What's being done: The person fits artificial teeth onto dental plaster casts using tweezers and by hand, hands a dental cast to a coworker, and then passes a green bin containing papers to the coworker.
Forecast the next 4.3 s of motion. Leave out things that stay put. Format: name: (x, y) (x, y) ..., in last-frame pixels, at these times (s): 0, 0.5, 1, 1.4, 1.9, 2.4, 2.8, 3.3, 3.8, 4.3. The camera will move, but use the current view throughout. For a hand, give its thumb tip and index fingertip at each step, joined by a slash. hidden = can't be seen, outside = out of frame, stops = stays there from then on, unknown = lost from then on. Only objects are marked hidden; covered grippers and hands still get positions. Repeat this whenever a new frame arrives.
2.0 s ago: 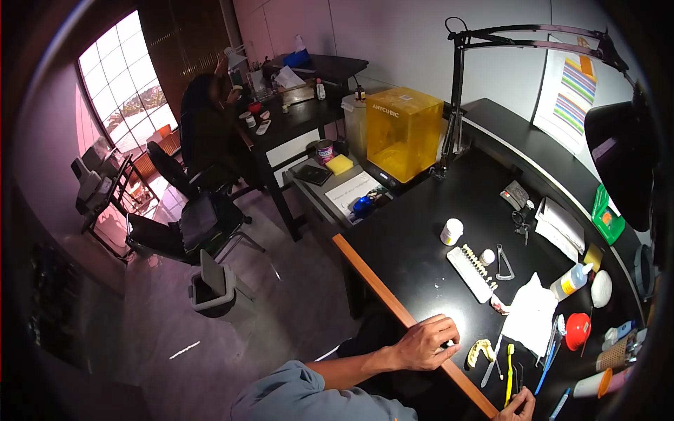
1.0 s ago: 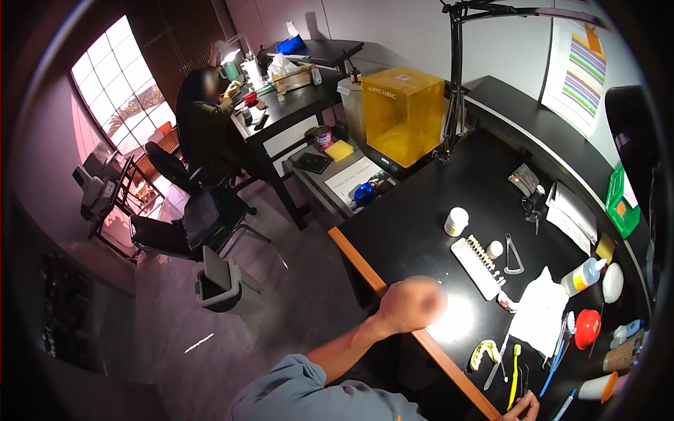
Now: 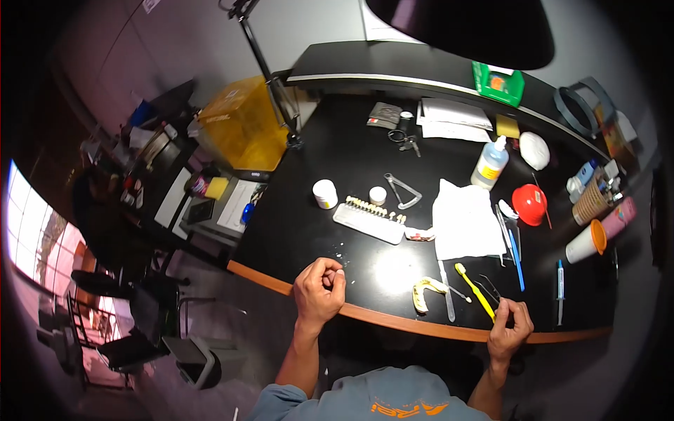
yellow toothbrush with dark tweezers: (477, 292) (477, 292) (477, 292) (477, 292) (477, 292) (477, 292) (477, 292) (477, 292) (479, 292) (492, 291)
left hand: (338, 270)/(337, 271) (341, 270)/(336, 279) (345, 270)/(334, 285) (348, 282)/(333, 296) (345, 278)/(333, 296) (355, 272)/(343, 276) (333, 213)/(330, 190) (314, 240)/(306, 223) (318, 270)/(317, 268) (354, 268)/(353, 264)
right hand: (506, 301)/(503, 302) (507, 303)/(506, 304) (541, 298)/(542, 279) (595, 311)/(598, 302) (530, 303)/(532, 304) (524, 302)/(525, 301) (523, 304)/(524, 303) (523, 305)/(524, 306) (483, 304)/(494, 286) (493, 304)/(496, 291)

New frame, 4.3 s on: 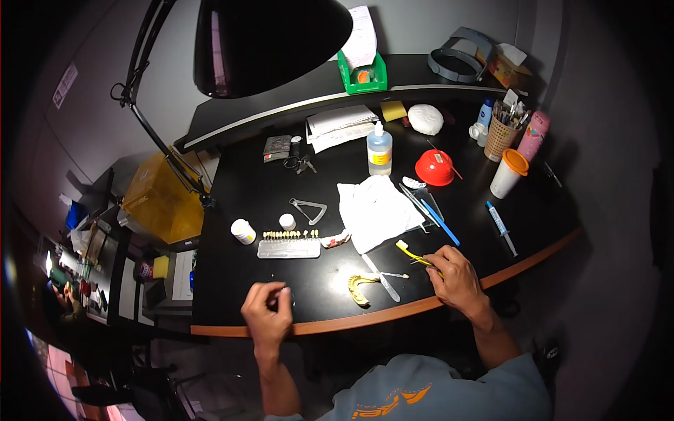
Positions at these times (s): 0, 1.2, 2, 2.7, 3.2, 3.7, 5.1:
yellow toothbrush with dark tweezers: (420, 259) (473, 229) stops
left hand: (285, 290)/(283, 287) (326, 269)/(321, 272) (348, 346)/(323, 332) (325, 364)/(323, 367) (363, 255)/(357, 237) (337, 243)/(334, 237) (342, 213)/(332, 186)
right hand: (430, 269)/(427, 257) (480, 239)/(479, 225) (397, 229)/(393, 225) (476, 275)/(481, 276) (435, 226)/(440, 219) (429, 224)/(431, 219) (363, 82)/(363, 76)

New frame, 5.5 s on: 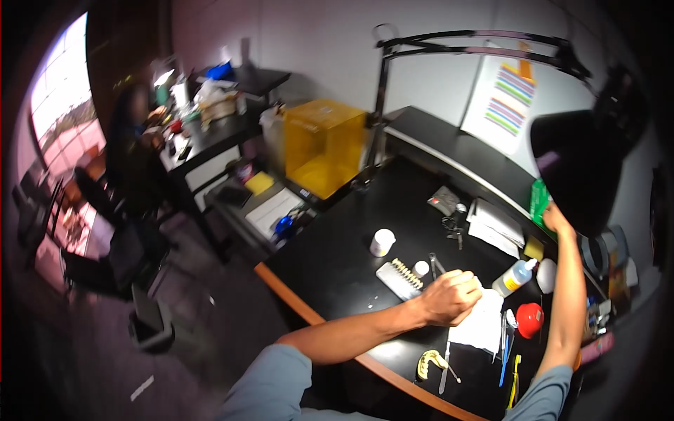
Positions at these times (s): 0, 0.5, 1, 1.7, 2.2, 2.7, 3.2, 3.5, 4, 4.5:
white paper tissue: (479, 322) (479, 322) (479, 322) (479, 322) (479, 322) (481, 304) (455, 269) stops
left hand: (472, 303)/(472, 298) (471, 303)/(464, 297) (470, 300)/(463, 295) (464, 300)/(466, 295) (455, 333)/(457, 328) (470, 299)/(466, 297) (449, 249)/(447, 249) (446, 270)/(449, 254) (460, 284)/(460, 281) (431, 221)/(430, 224)
right hand: (543, 210)/(546, 210) (570, 256)/(573, 251) (547, 363)/(548, 355) (516, 344)/(517, 339) (492, 352)/(501, 346) (497, 352)/(503, 349) (496, 349)/(499, 353) (497, 349)/(500, 351) (442, 363)/(447, 354) (438, 348)/(441, 341)

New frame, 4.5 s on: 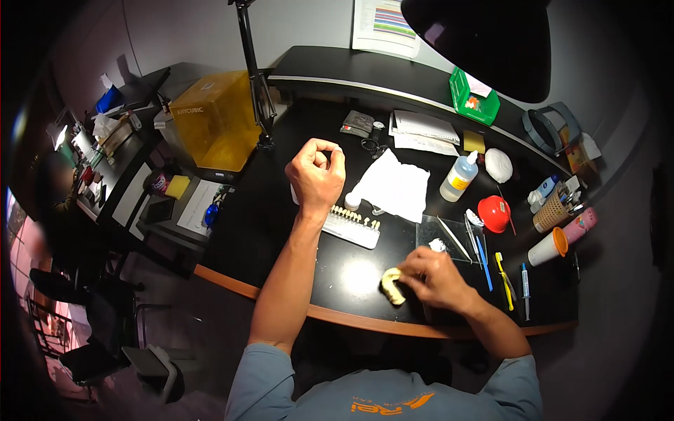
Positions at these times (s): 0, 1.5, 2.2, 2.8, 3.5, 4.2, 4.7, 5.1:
white jar with yellow label: (301, 190) (301, 190) (301, 190) (301, 190) (299, 187) (379, 278) (383, 291) (384, 295)
glass mixing slab with tools: (451, 240) (448, 240) (448, 237) (435, 263) (442, 263) stops
left hand: (336, 149)/(336, 152) (330, 146)/(326, 165) (331, 147)/(327, 164) (327, 145)/(327, 150) (310, 194)/(297, 174) (387, 286)/(385, 251) (389, 303)/(392, 263) (390, 302)/(392, 274)
right hand: (403, 277)/(403, 269) (465, 262)/(458, 207) (465, 263)/(455, 207) (457, 288)/(448, 232) (499, 295)/(503, 285) (462, 301)/(464, 292) (392, 303)/(388, 284) (391, 298)/(382, 285)

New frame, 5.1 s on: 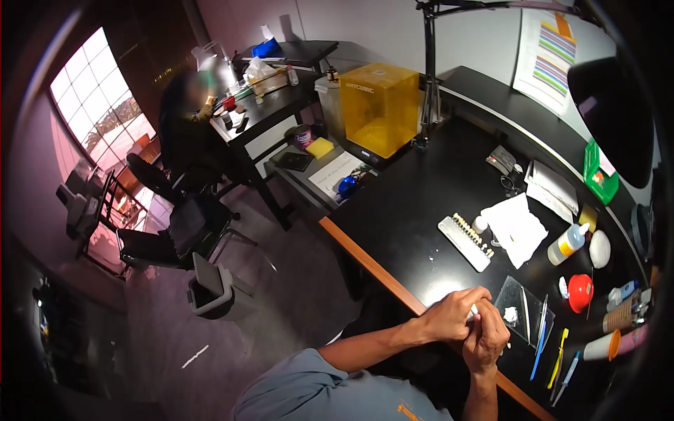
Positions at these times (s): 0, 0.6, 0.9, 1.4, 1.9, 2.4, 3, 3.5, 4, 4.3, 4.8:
white jar with yellow label: (473, 313) (474, 308) (470, 304) (471, 291) stops
green bin with papers: (600, 176) (600, 176) (600, 176) (600, 176) (600, 176) (600, 181) (583, 164) (418, 209) (291, 217) (270, 204) (239, 180)
left hand: (473, 322)/(487, 298) (478, 322)/(487, 292) (480, 313)/(483, 292) (475, 298)/(476, 277) (476, 305)/(482, 282) (484, 311)/(483, 276) (480, 307)/(478, 284) (408, 253)/(386, 213) (286, 229)/(278, 225) (257, 216)/(254, 215) (218, 192)/(222, 193)
right hand: (478, 316)/(478, 301) (476, 319)/(482, 302) (488, 320)/(491, 305) (491, 321)/(494, 308) (600, 255)/(603, 246) (606, 188)/(611, 198) (596, 172)/(599, 181) (450, 225)/(460, 230) (312, 249)/(314, 237) (345, 279)/(343, 255) (357, 286)/(352, 248)

